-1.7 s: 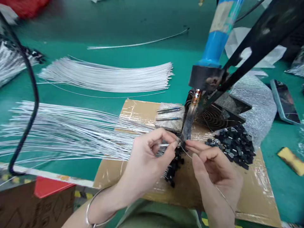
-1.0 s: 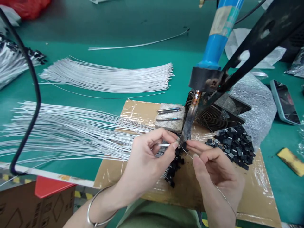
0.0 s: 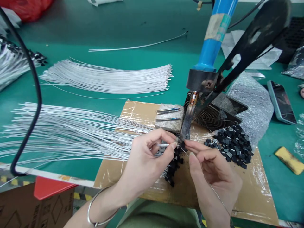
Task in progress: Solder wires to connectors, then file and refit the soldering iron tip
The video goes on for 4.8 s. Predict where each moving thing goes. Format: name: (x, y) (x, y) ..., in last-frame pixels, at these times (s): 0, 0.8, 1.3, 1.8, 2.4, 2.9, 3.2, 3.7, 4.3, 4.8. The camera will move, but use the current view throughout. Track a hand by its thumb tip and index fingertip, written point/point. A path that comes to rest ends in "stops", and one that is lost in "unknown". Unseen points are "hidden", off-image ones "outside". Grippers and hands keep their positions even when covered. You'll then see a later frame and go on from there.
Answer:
thin silver solder wire: (212, 188) (211, 188) (210, 188) (209, 187) (208, 187) (206, 188) (207, 188) (206, 188) (204, 187) (203, 188)
right hand: (192, 154)/(193, 166) (191, 154)/(192, 166) (189, 156)/(191, 165) (188, 156)/(191, 166) (187, 157)/(189, 164) (186, 157)/(190, 164) (187, 158)/(189, 164) (186, 158)/(189, 163) stops

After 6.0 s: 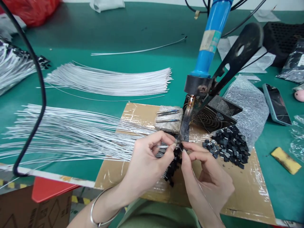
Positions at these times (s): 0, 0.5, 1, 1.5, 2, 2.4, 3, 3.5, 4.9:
thin silver solder wire: (198, 183) (196, 183) (195, 183) (195, 183) (195, 183) (195, 183) (196, 183) (197, 183) (245, 168)
left hand: (173, 145)/(174, 151) (175, 145)/(176, 151) (174, 145)/(176, 152) (174, 145)/(176, 151) (174, 145)/(175, 151) (174, 145)/(175, 151) (174, 145)/(175, 152) (175, 145)/(176, 152) (145, 92)/(148, 97)
right hand: (184, 158)/(185, 162) (184, 157)/(184, 159) (183, 157)/(184, 159) (184, 156)/(185, 160) (184, 156)/(184, 158) (184, 158)/(184, 160) (184, 155)/(184, 157) (184, 155)/(184, 157) (257, 164)/(235, 159)

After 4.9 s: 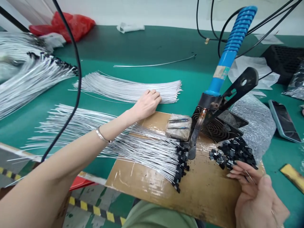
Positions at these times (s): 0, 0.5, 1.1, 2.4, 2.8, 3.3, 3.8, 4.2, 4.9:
thin silver solder wire: (252, 179) (250, 180) (215, 193) (218, 190) (210, 191) stops
thin white wire lead: hidden (149, 95) (144, 144) (170, 163) (170, 163) (170, 164) (171, 164) stops
left hand: (157, 100)/(159, 105) (154, 93)/(153, 96) (158, 149)/(152, 155) (185, 163)/(176, 171) (184, 163)/(177, 170) (183, 165)/(177, 173) (183, 164)/(178, 172) (181, 163)/(178, 170) (183, 162)/(180, 169)
right hand: (263, 176)/(241, 170) (260, 175)/(239, 170) (201, 168)/(191, 176) (201, 164)/(194, 172) (188, 167)/(181, 166) (188, 169)/(183, 171) (189, 168)/(183, 168) (190, 166)/(184, 165) (187, 166)/(183, 164)

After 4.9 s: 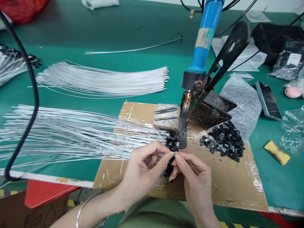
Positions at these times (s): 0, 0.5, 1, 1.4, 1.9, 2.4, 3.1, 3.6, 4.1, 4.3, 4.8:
thin silver solder wire: (201, 176) (203, 171) (204, 173) (203, 177) (230, 180) (226, 177) (209, 174) (208, 175) (206, 179) (196, 157) (202, 177)
thin white wire lead: (161, 155) (161, 157) (161, 156) (161, 155) (161, 153) (162, 154) (161, 153) (162, 154) (162, 152) (162, 150) (161, 146)
small black connector: hidden hidden hidden hidden (214, 147) (198, 153) (179, 152) (177, 153) (176, 151) (176, 149) (176, 145)
left hand: (172, 154)/(170, 161) (171, 153)/(171, 164) (171, 153)/(171, 162) (171, 152)/(169, 160) (169, 152)/(169, 156) (171, 151)/(171, 157) (172, 151)/(172, 157) (175, 152)/(174, 159) (176, 150)/(173, 156) (174, 148)/(173, 154) (174, 144)/(172, 149)
right hand: (177, 157)/(173, 156) (179, 159)/(176, 161) (180, 157)/(176, 159) (184, 157)/(177, 156) (216, 150)/(216, 150) (200, 150)/(199, 150) (181, 149)/(179, 151) (181, 150)/(178, 152) (191, 150)/(179, 147) (200, 155)/(192, 140) (190, 154)/(189, 164)

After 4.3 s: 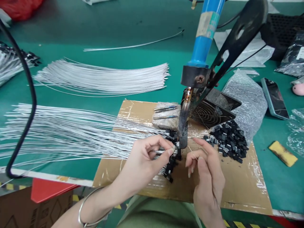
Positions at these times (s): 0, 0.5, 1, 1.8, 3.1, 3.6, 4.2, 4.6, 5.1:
thin silver solder wire: (196, 158) (203, 180) (203, 175) (204, 175) (205, 177) (203, 178) (201, 179) stops
thin white wire lead: (161, 151) (160, 146) (160, 142) stops
small black connector: (175, 149) (175, 145) (175, 140) stops
left hand: (174, 149)/(172, 155) (174, 144)/(172, 149) (175, 139)/(172, 144) (173, 138)/(172, 142) (172, 139)/(172, 143) stops
right hand: (201, 156)/(193, 140) (190, 156)/(189, 166) (188, 151)/(190, 161) (188, 151)/(190, 163) (187, 152)/(189, 161) (185, 152)/(187, 159) (184, 154)/(186, 161) (182, 154)/(185, 160) (184, 152)/(185, 160)

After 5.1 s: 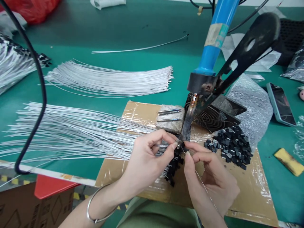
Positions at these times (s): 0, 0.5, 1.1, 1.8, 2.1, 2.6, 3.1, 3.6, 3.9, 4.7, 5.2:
right hand: (187, 156)/(188, 164) (187, 157)/(188, 164) (186, 157)/(187, 163) (185, 158)/(187, 162) (186, 156)/(187, 161) (186, 156)/(187, 161) (186, 155)/(187, 160) stops

